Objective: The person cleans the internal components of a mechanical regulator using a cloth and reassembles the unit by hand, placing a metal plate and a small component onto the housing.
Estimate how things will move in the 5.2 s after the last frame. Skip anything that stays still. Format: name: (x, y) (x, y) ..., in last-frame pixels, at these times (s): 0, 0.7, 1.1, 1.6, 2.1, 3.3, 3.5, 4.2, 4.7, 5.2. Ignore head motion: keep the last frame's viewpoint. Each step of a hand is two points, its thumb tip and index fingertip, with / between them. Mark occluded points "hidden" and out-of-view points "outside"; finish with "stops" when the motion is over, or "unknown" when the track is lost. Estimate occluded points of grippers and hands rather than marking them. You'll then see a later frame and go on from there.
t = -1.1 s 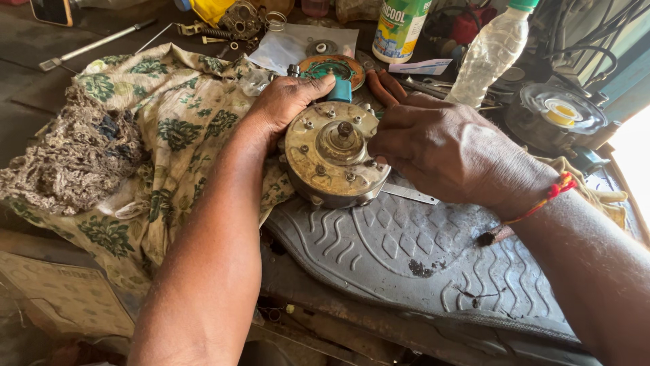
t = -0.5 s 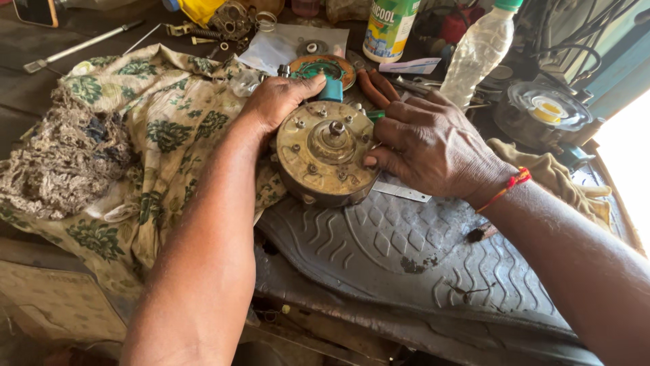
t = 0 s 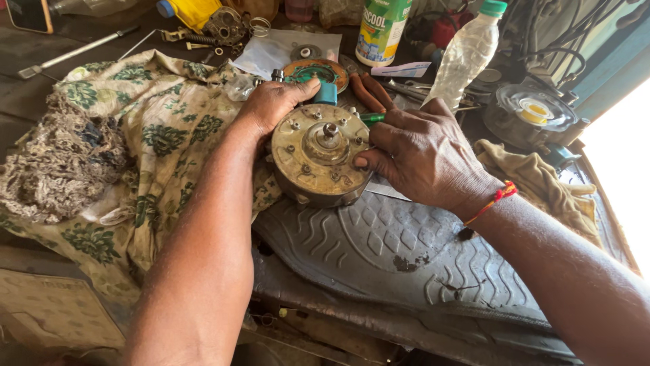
round brass-colored regulator with blue solenoid: (323, 151) (321, 154) (318, 150) (315, 152) (311, 154) (324, 147) (320, 153) (309, 155) (317, 161) (331, 154)
L-shaped hex key: hidden hidden hidden hidden hidden (389, 158) (393, 145) hidden hidden hidden
left hand: (315, 82)/(314, 97) (311, 84)/(309, 102) (309, 86)/(308, 105) (309, 82)/(310, 100) (308, 84)/(310, 102) (309, 90)/(304, 120) (305, 91)/(300, 118) (289, 108)/(296, 111) (287, 113)/(298, 121) (301, 119)/(299, 97)
right hand: (356, 164)/(380, 149) (375, 156)/(370, 130) (387, 154)/(367, 131) (386, 156)/(369, 134) (373, 155)/(366, 137) (370, 157)/(367, 133) (368, 158)/(363, 136) (381, 134)/(382, 128) (406, 167)/(406, 165) (398, 164)/(399, 161)

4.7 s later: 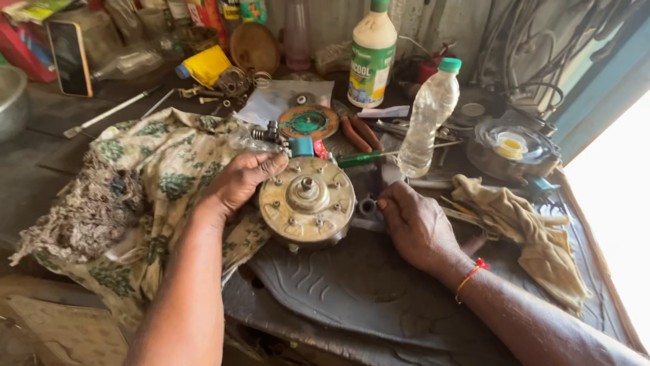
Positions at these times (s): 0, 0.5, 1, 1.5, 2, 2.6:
round brass-colored regulator with blue solenoid: (307, 201) (310, 202) (135, 170) (157, 172) (186, 173) (186, 173)
grey metal regulator housing with yellow and white center: (511, 150) (511, 150) (511, 150) (511, 150) (511, 150) (495, 147)
left hand: (282, 162)/(294, 165) (285, 174)/(287, 152) (88, 156)/(99, 145) (169, 146)/(162, 137) (257, 167)/(247, 158) (322, 133)/(319, 126)
right hand: (383, 205)/(385, 202) (378, 202)/(380, 198) (375, 204)/(377, 200) (379, 197)/(374, 188) (405, 233)/(398, 219) (479, 148)/(492, 129)

